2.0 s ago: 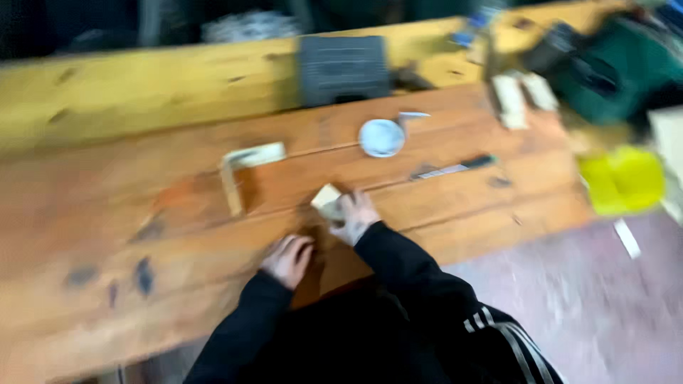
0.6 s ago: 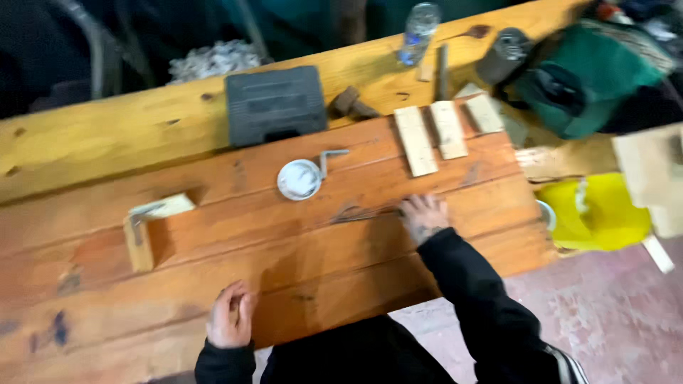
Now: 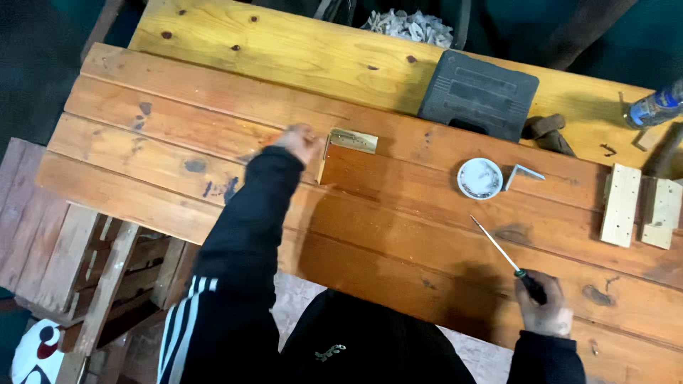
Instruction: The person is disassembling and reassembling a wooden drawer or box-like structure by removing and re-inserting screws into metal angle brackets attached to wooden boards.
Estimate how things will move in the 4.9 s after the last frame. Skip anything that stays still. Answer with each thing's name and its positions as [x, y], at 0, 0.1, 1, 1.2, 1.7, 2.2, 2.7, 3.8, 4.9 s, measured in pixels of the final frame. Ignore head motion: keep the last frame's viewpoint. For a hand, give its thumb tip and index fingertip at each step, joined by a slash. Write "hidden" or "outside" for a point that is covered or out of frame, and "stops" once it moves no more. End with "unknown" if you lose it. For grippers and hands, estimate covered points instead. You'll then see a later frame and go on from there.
green and black screwdriver: [514, 268] [500, 267] [485, 277] [490, 279] [489, 272] [479, 229] [445, 219] [421, 210] [441, 206]
short yellowish wooden board with holes: [322, 162] [320, 164] [409, 227] stops
short pale wooden board: [354, 141] [354, 139] [430, 194] stops
metal angle bracket: [332, 138] [334, 134] [408, 201] [409, 202] stops
left hand: [311, 128]/[302, 126] [336, 142]/[321, 135] [405, 217]/[403, 195] [405, 217]/[400, 196] [402, 224]/[408, 221] [406, 228]/[406, 218] stops
right hand: [519, 281]/[527, 273] [504, 284]/[509, 275] [485, 290]/[496, 282] [491, 292]/[501, 285] [501, 288]/[515, 277] [500, 232]/[527, 217] [461, 214]/[477, 204] [414, 205]/[444, 197] [450, 208]/[462, 192]

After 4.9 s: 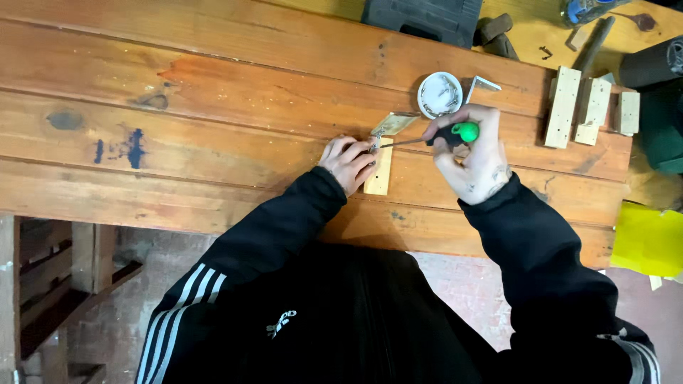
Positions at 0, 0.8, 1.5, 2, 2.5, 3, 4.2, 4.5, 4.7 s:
green and black screwdriver: [427, 140] [415, 138] [407, 136] [421, 132] [426, 138] [489, 164] [479, 160] stops
short yellowish wooden board with holes: [379, 167] [378, 169] [379, 169] [377, 169] [379, 169] [384, 166] [376, 180] stops
left hand: [376, 164]/[374, 158] [377, 165]/[373, 159] [377, 165]/[373, 159] [375, 161]/[374, 157] [377, 164]/[376, 157] [378, 165]/[376, 156] [375, 168]/[366, 122] stops
right hand: [438, 141]/[454, 121] [427, 126]/[441, 119] [423, 124]/[439, 116] [417, 108]/[456, 84] [438, 152]/[441, 126] [506, 170]/[510, 158] [370, 156]/[378, 156] [371, 145]/[380, 147] [370, 148]/[377, 147]

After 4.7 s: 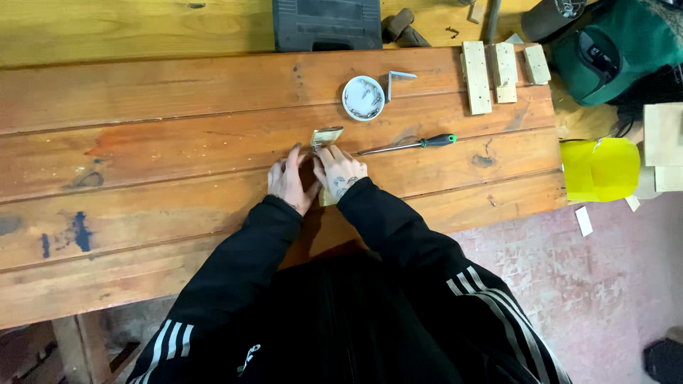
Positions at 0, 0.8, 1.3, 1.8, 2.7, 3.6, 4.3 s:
green and black screwdriver: [414, 144] [414, 144] [414, 144] [414, 144] [414, 144] [413, 141] [409, 182]
short yellowish wooden board with holes: [327, 192] [326, 176] [325, 178] [324, 179] [292, 158] [272, 161] [272, 161]
short pale wooden board: [327, 137] [323, 135] [325, 134] [324, 134] [362, 184] [334, 188] [337, 189]
metal angle bracket: [317, 148] [314, 154] [315, 150] [314, 153] [369, 164] [338, 167] [338, 165]
left hand: [319, 181]/[299, 143] [320, 182]/[302, 148] [317, 186]/[307, 150] [321, 183]/[314, 166] [315, 184]/[316, 175] [342, 195]/[343, 179] [347, 185]/[342, 176]
right hand: [314, 162]/[321, 159] [367, 118]/[371, 114] [318, 176]/[321, 170] [365, 102]/[365, 98] [363, 173]/[365, 152] [435, 150]/[437, 131] [429, 166]/[437, 155]

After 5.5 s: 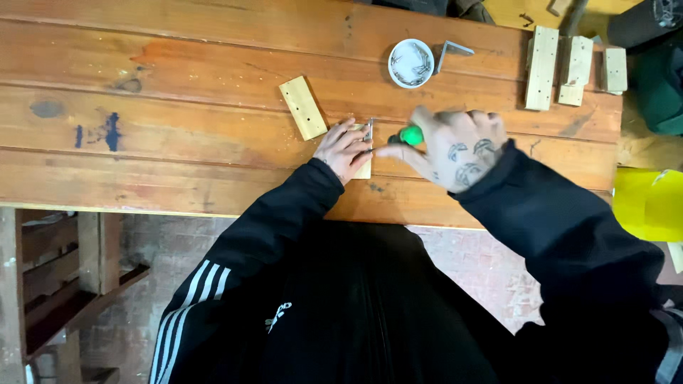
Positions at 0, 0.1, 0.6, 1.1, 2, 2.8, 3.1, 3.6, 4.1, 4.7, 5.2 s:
green and black screwdriver: [393, 143] [394, 144] [431, 106] [422, 103] [397, 95] [426, 111] [478, 110] [467, 110] stops
left hand: [375, 154]/[370, 145] [375, 153]/[370, 145] [374, 151]/[371, 142] [374, 152]/[371, 143] [371, 149]/[368, 145] [374, 153]/[371, 145] [375, 152]/[370, 144] [371, 150]/[368, 142] [368, 156]/[363, 126] [371, 155]/[360, 114] [367, 157]/[361, 115]
right hand: [401, 149]/[421, 133] [401, 143]/[416, 129] [443, 123]/[445, 108] [443, 117]/[449, 105] [418, 113]/[404, 89] [439, 129]/[430, 113] [477, 126]/[485, 112] [422, 129]/[427, 123] [367, 138]/[367, 133] [366, 139]/[369, 136] [374, 141]/[372, 143]

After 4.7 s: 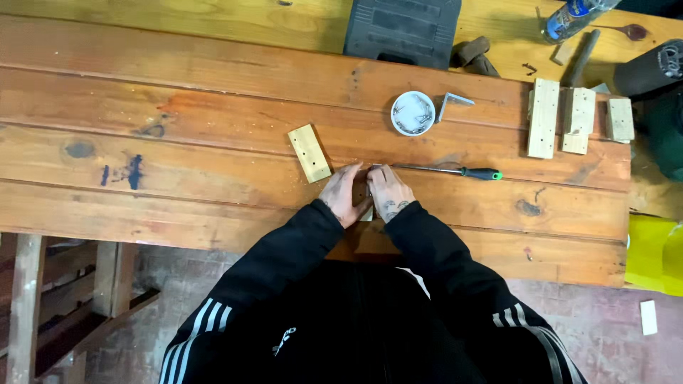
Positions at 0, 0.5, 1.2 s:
right hand: [369, 183]/[372, 179] [376, 186]/[374, 188] [374, 195]/[380, 191]

